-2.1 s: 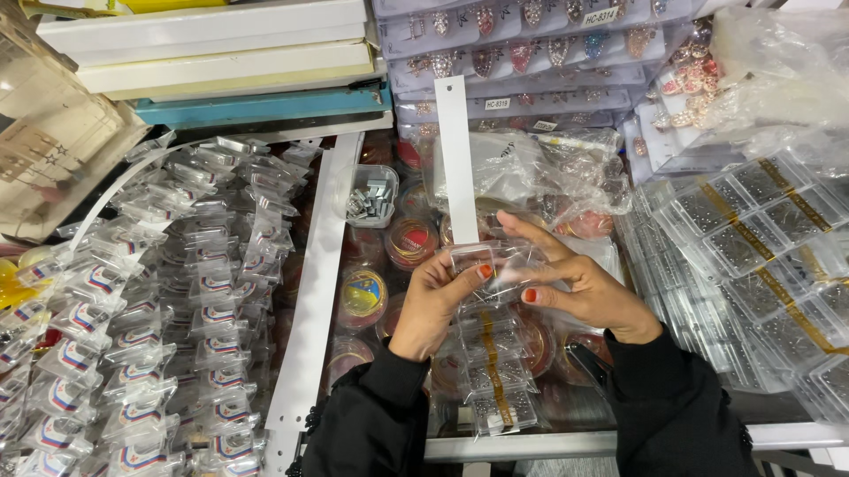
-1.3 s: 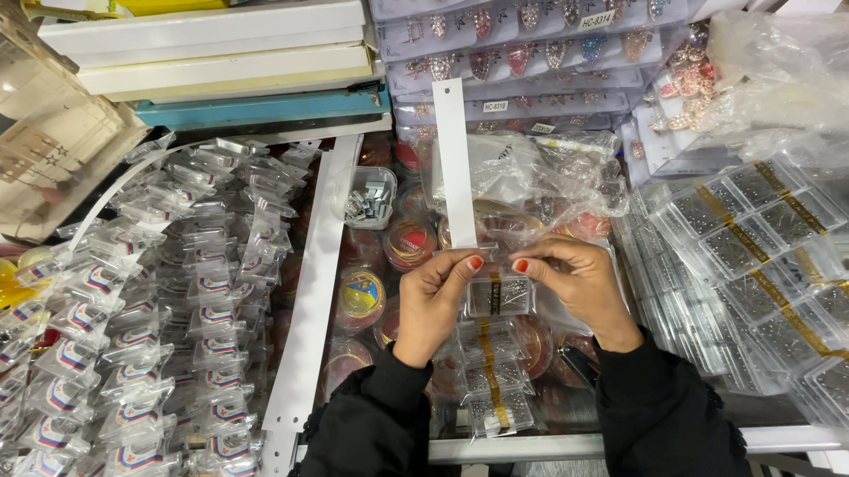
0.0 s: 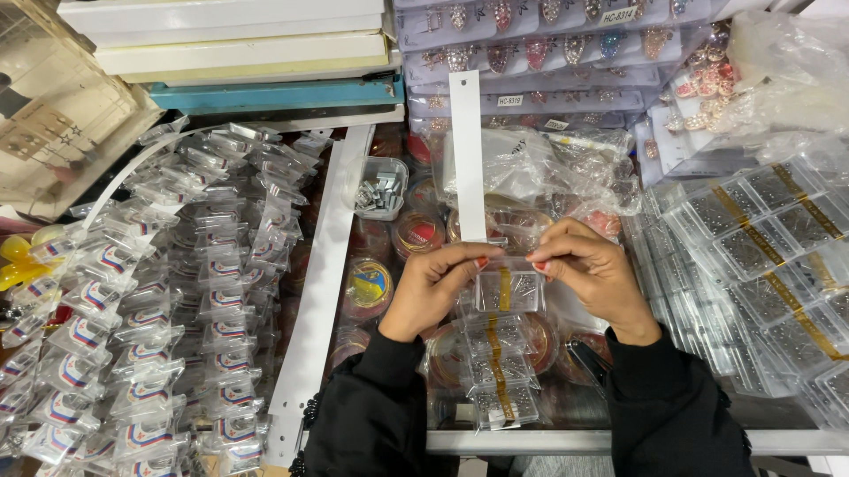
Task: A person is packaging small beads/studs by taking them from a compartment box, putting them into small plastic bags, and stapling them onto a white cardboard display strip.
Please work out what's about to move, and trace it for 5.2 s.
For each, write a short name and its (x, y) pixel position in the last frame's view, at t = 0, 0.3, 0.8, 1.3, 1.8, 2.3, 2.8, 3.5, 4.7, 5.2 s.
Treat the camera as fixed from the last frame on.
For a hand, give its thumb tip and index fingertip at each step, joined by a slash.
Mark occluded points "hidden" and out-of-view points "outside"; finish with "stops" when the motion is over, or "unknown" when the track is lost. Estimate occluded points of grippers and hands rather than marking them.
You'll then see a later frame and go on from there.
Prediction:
white display strip with bead packets: (483, 265) (483, 265) (477, 265) (479, 254) (455, 243) (456, 246) (452, 247) (455, 244) (482, 251) (483, 249)
metal stapler with purple tip: (588, 360) (588, 360) (588, 360) (588, 360) (588, 360) (608, 386) (498, 394) (466, 336) (508, 208) (516, 205)
bagged small bead box with gold stripe: (505, 286) (501, 285) (516, 254) (483, 252) (463, 242) (463, 245) (460, 245) (464, 245) (490, 267) (491, 265)
left hand: (483, 261)/(501, 247) (482, 265)/(497, 249) (454, 219)/(446, 215) (463, 233)/(464, 232) (440, 221)/(435, 236) (440, 225)/(437, 240) (436, 228)/(438, 237) (441, 227)/(439, 237) (467, 239)/(468, 238) (488, 249)/(467, 238)
right hand: (538, 262)/(530, 256) (538, 266)/(519, 261) (552, 230)/(548, 230) (495, 217)/(492, 220) (570, 324)/(564, 293) (625, 416)/(624, 377) (494, 416)/(479, 359) (475, 363)/(465, 292) (493, 233)/(490, 213) (504, 232)/(500, 216)

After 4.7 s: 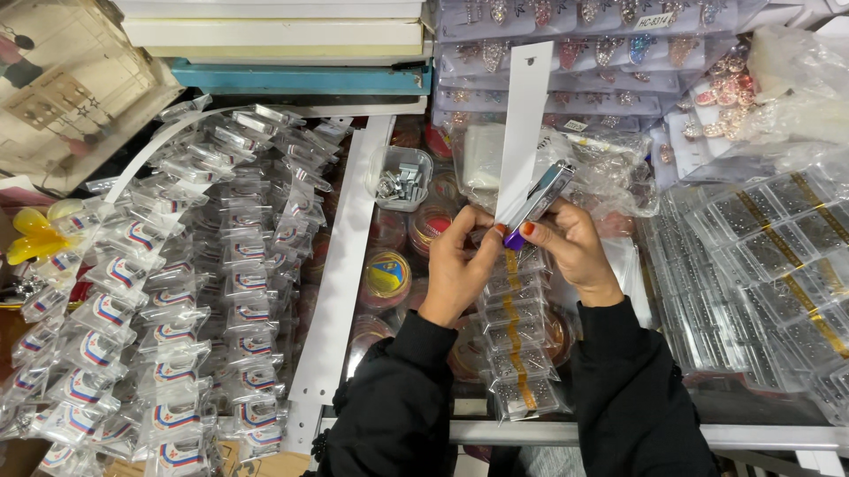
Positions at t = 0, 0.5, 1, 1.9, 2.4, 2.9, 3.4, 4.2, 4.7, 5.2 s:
white display strip with bead packets: (511, 245) (509, 243) (495, 248) stops
metal stapler with purple tip: (537, 204) (540, 202) (589, 323) (604, 365) stops
bagged small bead box with gold stripe: (515, 261) (514, 259) (502, 243) (489, 235) stops
small clear bead box with gold stripe: hidden hidden hidden hidden hidden outside outside outside outside (722, 345)
small clear plastic bag: hidden hidden hidden hidden hidden hidden hidden (602, 278) (563, 365) (535, 405)
left hand: (497, 232)/(498, 231) (518, 242)/(495, 232) (508, 232)/(488, 214) (464, 227)/(460, 217) (440, 221)/(441, 227) (440, 244)/(442, 246) (438, 272)/(443, 282) (584, 298)/(589, 289) (534, 355)/(545, 329) (493, 407)/(498, 394)
right hand: (520, 227)/(517, 209) (527, 227)/(523, 212) (593, 352)/(594, 315) (774, 283)/(766, 229) (781, 260)/(777, 216) outside outside outside outside (752, 375)/(747, 336)

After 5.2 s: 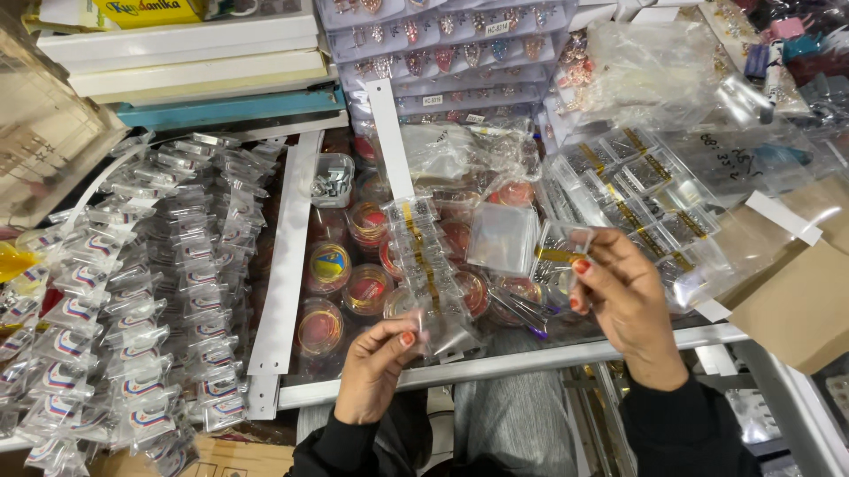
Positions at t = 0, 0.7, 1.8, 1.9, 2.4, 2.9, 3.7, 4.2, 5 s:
small clear bead box with gold stripe: (562, 252) (542, 323) (523, 338) (513, 343) (485, 369) (469, 382) (454, 361) (468, 386) (470, 404)
small clear plastic bag: (444, 331) (432, 326) (477, 373) (476, 372) (466, 396) (464, 386) (476, 360) (470, 379) (473, 396)
left hand: (411, 339)/(415, 328) (408, 358)/(408, 329) (455, 388)/(460, 371) (456, 390)/(461, 371) (461, 393)/(470, 380) (432, 365)/(461, 348) (464, 369)/(468, 349) (462, 371)/(470, 357) (451, 386)/(462, 348)
right hand: (582, 268)/(579, 242) (561, 328)/(553, 300) (541, 348)/(545, 309) (529, 355)/(533, 319) (503, 366)/(494, 348) (496, 380)/(495, 373) (510, 374)/(502, 383) (497, 374)/(490, 364) (506, 393)/(494, 368)

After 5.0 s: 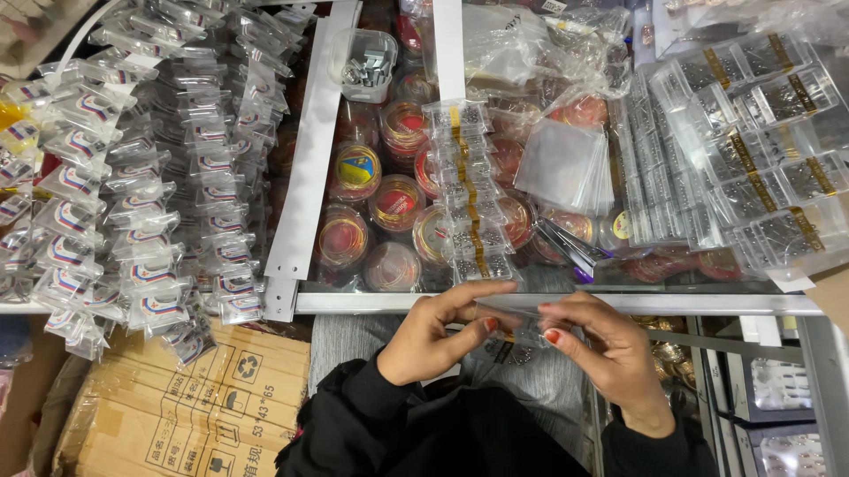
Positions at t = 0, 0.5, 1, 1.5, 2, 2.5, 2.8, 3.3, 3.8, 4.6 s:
white display strip with bead packets: (456, 125) (456, 125) (456, 125) (462, 117) (467, 104) (447, 116) (427, 116) (413, 110) stops
metal stapler with purple tip: (568, 249) (568, 249) (568, 249) (568, 249) (568, 249) (568, 249) (568, 249) (564, 241) (558, 237) (481, 216)
bagged small bead box with gold stripe: (456, 119) (456, 119) (456, 119) (456, 119) (460, 126) (440, 125) (426, 120) (418, 119) stops
small clear bead box with gold stripe: (511, 344) (510, 349) (510, 336) (542, 325) (476, 95) (451, 98) (432, 96) (417, 95) stops
small clear plastic bag: (515, 337) (512, 342) (510, 329) (539, 323) (476, 90) (450, 94) (431, 93) (417, 92) stops
left hand: (493, 324)/(512, 285) (487, 315)/(515, 316) (497, 312)/(517, 294) (438, 102)/(426, 82) (426, 75)/(447, 61) (429, 80)/(432, 74) (405, 79)/(405, 88) (389, 84)/(391, 86) (386, 82)/(386, 86) (389, 85)/(393, 83)
right hand: (550, 338)/(542, 310) (554, 325)/(548, 317) (538, 319)/(539, 309) (569, 302)/(563, 295) (494, 59)/(497, 47) (472, 55)/(477, 23) (553, 162)/(541, 137) (586, 255)/(579, 230) (568, 267)/(579, 228) (479, 237)/(473, 207)

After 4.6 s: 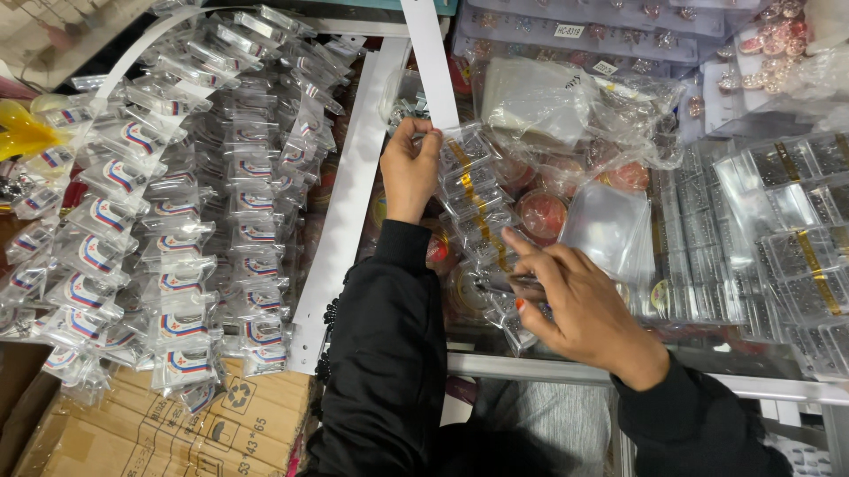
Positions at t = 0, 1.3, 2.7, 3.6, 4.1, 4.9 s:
white display strip with bead packets: (459, 166) (498, 179) (502, 178) (483, 193) (492, 193) (496, 199)
metal stapler with purple tip: (528, 288) (591, 95) (530, 111) (638, 323) (652, 323) (652, 323)
bagged small bead box with gold stripe: (471, 184) (502, 201) (503, 205) (496, 194) (508, 195) hidden
small clear bead box with gold stripe: (462, 150) (502, 165) (505, 176) (490, 158) (497, 160) (508, 154)
small clear plastic bag: (462, 147) (501, 162) (505, 173) (490, 155) (498, 156) (509, 151)
left hand: (435, 136)/(439, 134) (476, 143)/(476, 144) (511, 150)/(493, 137) (463, 146)/(440, 117) (491, 181)/(477, 156) (559, 215)/(561, 185)
right hand: (523, 308)/(518, 276) (590, 102)/(587, 81) (516, 128)/(528, 106) (629, 330)/(645, 305) (784, 387)/(808, 375) outside

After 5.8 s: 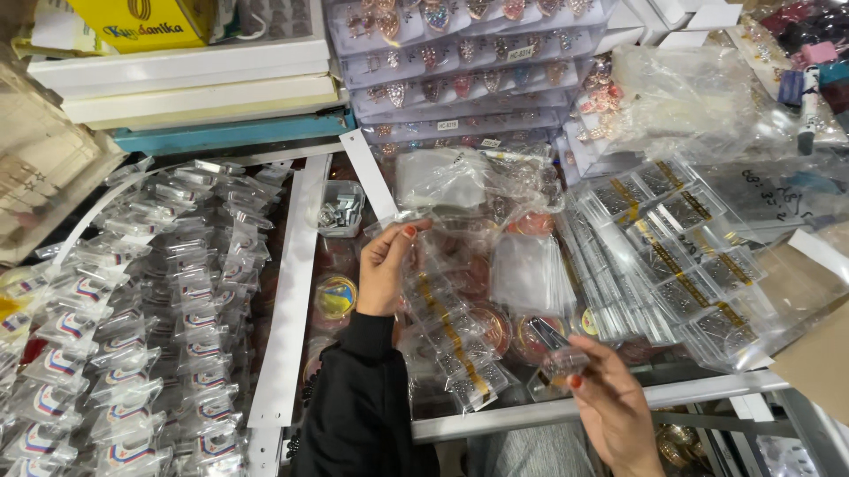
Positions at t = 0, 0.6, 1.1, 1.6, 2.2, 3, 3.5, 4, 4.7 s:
small clear bead box with gold stripe: (558, 375) (548, 261) (525, 252) (503, 261) (483, 280) (480, 284) (486, 279) (486, 305) (482, 311)
small clear plastic bag: (448, 238) (466, 243) (485, 263) (492, 280) (492, 267) (490, 280) (498, 259) (490, 291) (484, 304)
left hand: (410, 230)/(428, 225) (442, 243)/(447, 237) (463, 264)/(466, 258) (486, 285)/(485, 259) (449, 254)/(480, 250) (479, 273)/(479, 257) (475, 279)/(470, 247) (475, 275)/(484, 257) (473, 279)/(489, 269)
right hand: (578, 380)/(573, 341) (561, 269)/(578, 231) (536, 257)/(558, 224) (513, 263)/(519, 247) (522, 270)/(522, 268) (515, 279)/(506, 282) (519, 271)/(517, 261) (521, 278)/(517, 253) (514, 293)/(511, 281)

